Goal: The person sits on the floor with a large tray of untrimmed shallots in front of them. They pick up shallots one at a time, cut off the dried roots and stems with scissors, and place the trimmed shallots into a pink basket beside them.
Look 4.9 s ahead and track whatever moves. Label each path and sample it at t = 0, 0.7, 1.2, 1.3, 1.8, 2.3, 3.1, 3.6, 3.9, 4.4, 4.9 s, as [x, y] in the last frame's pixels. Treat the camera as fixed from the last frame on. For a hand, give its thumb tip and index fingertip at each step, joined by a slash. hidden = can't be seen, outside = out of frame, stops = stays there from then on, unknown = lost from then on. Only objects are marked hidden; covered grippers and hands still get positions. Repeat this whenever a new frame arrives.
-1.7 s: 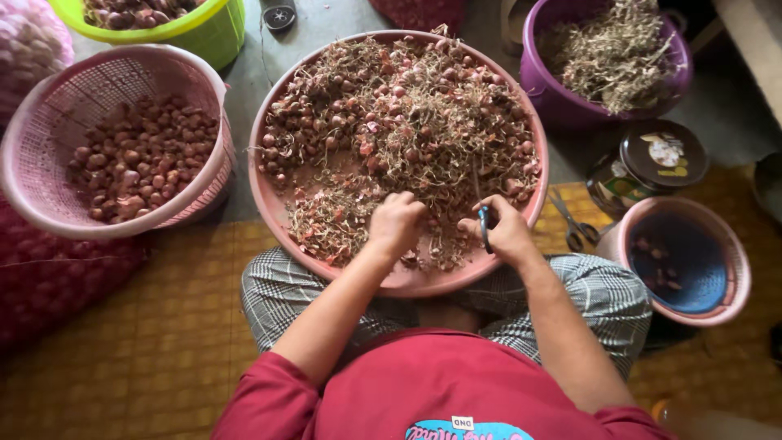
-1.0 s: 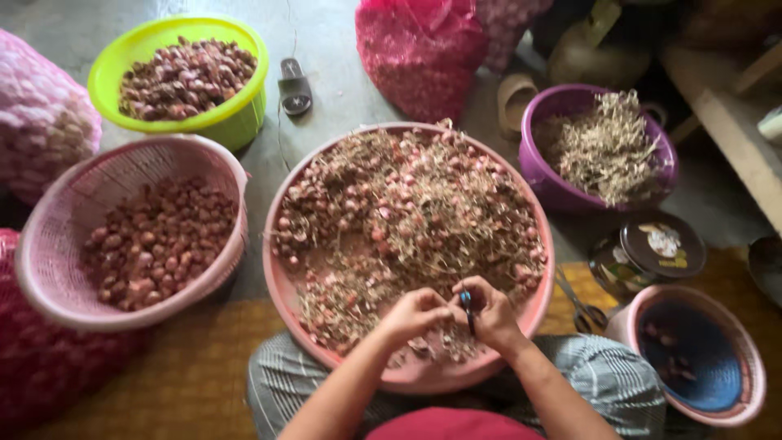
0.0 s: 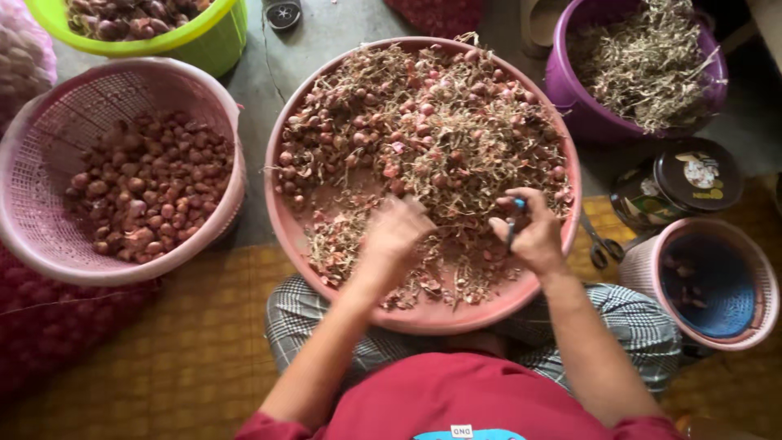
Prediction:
blue-handled scissors: [517, 210] [537, 235] [522, 183] [495, 172] [498, 166] [540, 186] [579, 229] [503, 245] [478, 247] [463, 274] [476, 266]
clump of shallots with dried stems: hidden hidden [489, 165] [477, 171] [470, 158] [492, 203] [493, 220] hidden hidden hidden hidden
small red shallot: hidden hidden hidden hidden hidden hidden hidden [447, 245] [454, 261] [442, 259] hidden
left hand: [408, 242]/[426, 219] [466, 257]/[468, 252] [405, 251]/[429, 223] [439, 290]/[453, 250] [445, 289]/[449, 268] [434, 231]/[440, 223] [415, 244]/[422, 231] [436, 236]/[437, 230] [447, 258]/[449, 247] [445, 254]/[434, 244] [417, 199]/[407, 193]
right hand: [494, 222]/[513, 194] [513, 242]/[529, 220] [479, 188]/[528, 154] [450, 181]/[497, 145] [484, 154]/[495, 144] [518, 179]/[543, 158] [548, 226]/[563, 222] [484, 243]/[487, 229] [456, 258]/[465, 235] [446, 295]/[461, 282] [454, 279]/[467, 265]

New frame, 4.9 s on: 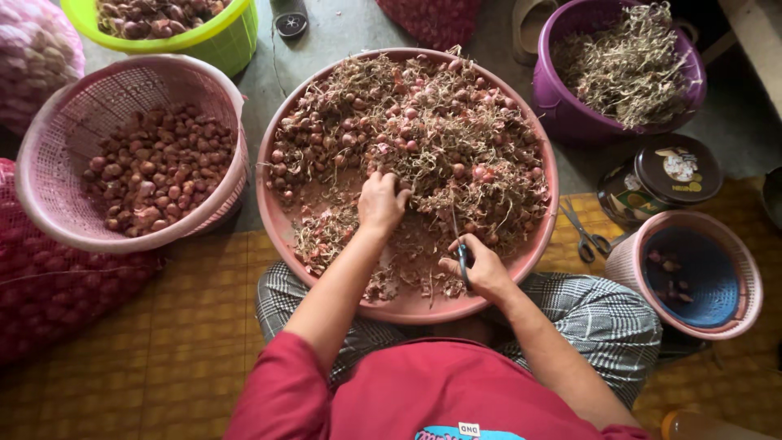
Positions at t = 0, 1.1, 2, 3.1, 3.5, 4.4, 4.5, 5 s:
blue-handled scissors: [462, 251] [463, 247] [441, 249] [448, 248] [436, 250] [452, 244] [450, 245] [438, 239]
small red shallot: hidden [408, 195] [416, 232] hidden hidden hidden hidden hidden
small red shallot: hidden hidden hidden [387, 202] [402, 231] hidden hidden hidden
left hand: [407, 188]/[398, 182] [412, 194]/[410, 189] [403, 213]/[409, 218] [389, 203]/[380, 198] [406, 235]/[396, 229] [378, 195]/[373, 183] [379, 192]/[377, 184] [407, 219]/[402, 206]
right hand: [440, 262]/[453, 251] [449, 259]/[458, 248] [426, 267]/[445, 251] [432, 267]/[450, 248] [419, 265]/[436, 253] [432, 259]/[444, 247] [431, 260]/[442, 248] [422, 262]/[440, 242]

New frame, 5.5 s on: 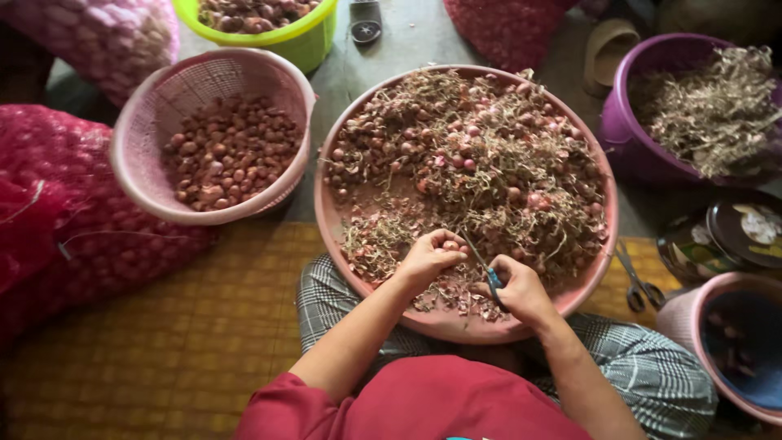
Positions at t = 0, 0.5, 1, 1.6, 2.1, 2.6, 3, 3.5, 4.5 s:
blue-handled scissors: [490, 275] [510, 267] [499, 257] [492, 279] [494, 279] [488, 286] [496, 285] [510, 276] [500, 274]
small red shallot: hidden hidden [465, 251] [464, 253] [463, 265] [464, 268] [465, 254] hidden hidden
left hand: [462, 249]/[462, 240] [429, 195]/[431, 201] [455, 254]/[458, 246] [460, 254]/[458, 251] [458, 256]/[456, 251] [467, 268]/[461, 265] [470, 256]/[464, 250] [457, 167]/[465, 156] [463, 161]/[454, 152]
right hand: [469, 284]/[485, 276] [485, 276]/[503, 268] [474, 267]/[491, 245] [471, 295]/[494, 277] [473, 296]/[493, 283] [469, 306]/[489, 290] [474, 295]/[493, 290] [483, 282]/[504, 272] [475, 278]/[492, 271]

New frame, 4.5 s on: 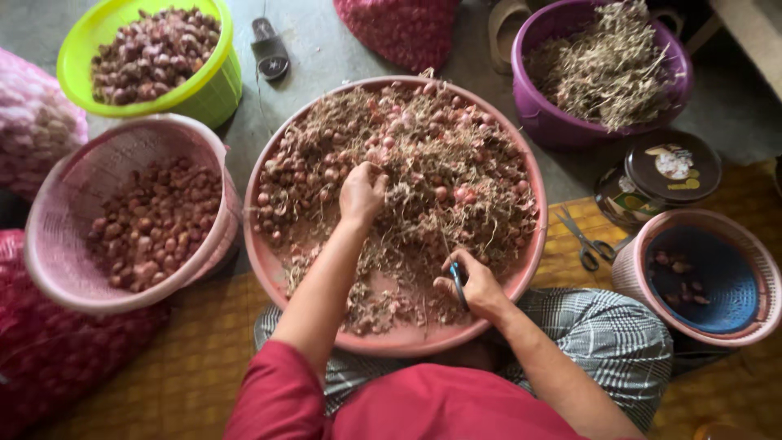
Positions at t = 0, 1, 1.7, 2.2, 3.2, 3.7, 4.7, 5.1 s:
blue-handled scissors: [455, 271] [444, 286] [427, 180] [458, 219] [489, 230] [500, 231] [476, 245] [461, 268]
small red shallot: [376, 171] [415, 269] hidden hidden hidden hidden hidden hidden
small red shallot: hidden hidden hidden [431, 232] [436, 227] [436, 245] [415, 233] [431, 254]
left hand: [392, 173]/[383, 165] [419, 272]/[412, 261] [276, 205]/[235, 184] [426, 233]/[425, 228] [429, 242]/[441, 234] [430, 248]/[436, 244] [422, 228]/[416, 224] [445, 248]/[438, 241]
right hand: [432, 282]/[447, 269] [424, 308]/[436, 291] [441, 180]/[434, 167] [436, 234]/[452, 215] [465, 248]/[484, 217] [477, 237]/[489, 216] [450, 260]/[470, 240] [439, 283]/[455, 270]

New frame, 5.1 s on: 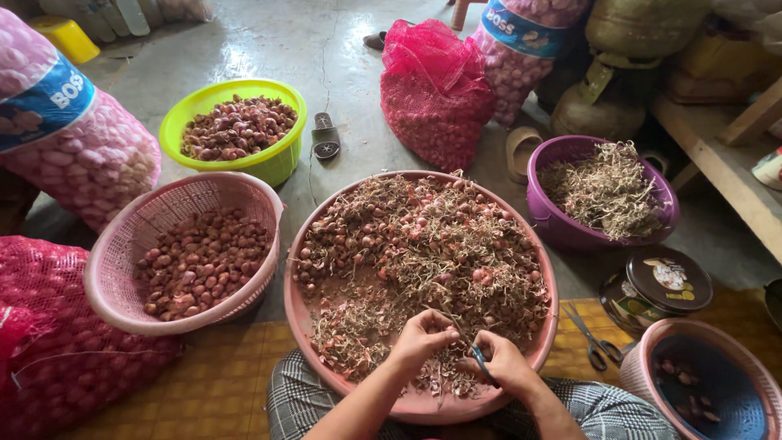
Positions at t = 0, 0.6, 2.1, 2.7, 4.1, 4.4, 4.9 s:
blue-handled scissors: [475, 351] [509, 343] [499, 358] [494, 359] [476, 357] [480, 351] [479, 340]
left hand: [463, 327]/[457, 320] [323, 256]/[297, 238] [440, 360]/[444, 356] [420, 330]/[419, 334] [431, 356]/[434, 349] [450, 350]/[449, 343] [460, 344]/[461, 340]
right hand: [453, 363]/[469, 353] [484, 345]/[493, 336] [481, 368]/[490, 353] [476, 372]/[484, 355] [457, 371]/[466, 349] [456, 361]/[465, 334] [454, 349]/[462, 322]

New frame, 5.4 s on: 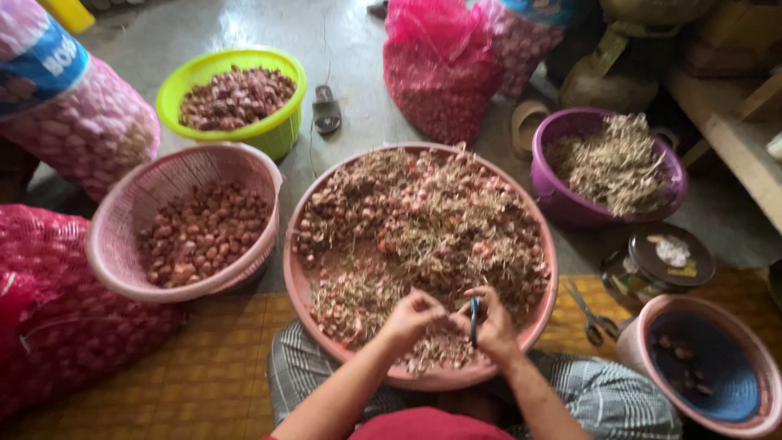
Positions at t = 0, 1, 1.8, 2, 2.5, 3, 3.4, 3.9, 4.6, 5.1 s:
blue-handled scissors: [474, 309] [478, 316] [472, 316] [462, 319] [480, 310] [468, 336] [469, 334] [412, 304] [302, 293] [357, 296]
small red shallot: hidden hidden [413, 308] [439, 318] [442, 321] [438, 312] [430, 318] hidden hidden hidden
left hand: [449, 306]/[446, 304] [360, 248]/[363, 244] [397, 288]/[412, 291] [428, 309]/[441, 315] [446, 322]/[444, 311] [433, 314]/[432, 308] [425, 309]/[421, 306] [412, 281]/[422, 275] [288, 265]/[308, 262] [356, 272]/[371, 273]
right hand: [450, 315]/[466, 295] [454, 325]/[466, 311] [453, 332]/[462, 305] [442, 336]/[449, 308] [455, 320]/[465, 301] [457, 360]/[471, 337] [455, 356]/[471, 338] [416, 325]/[422, 294] [334, 334]/[322, 303] [447, 320]/[445, 311]

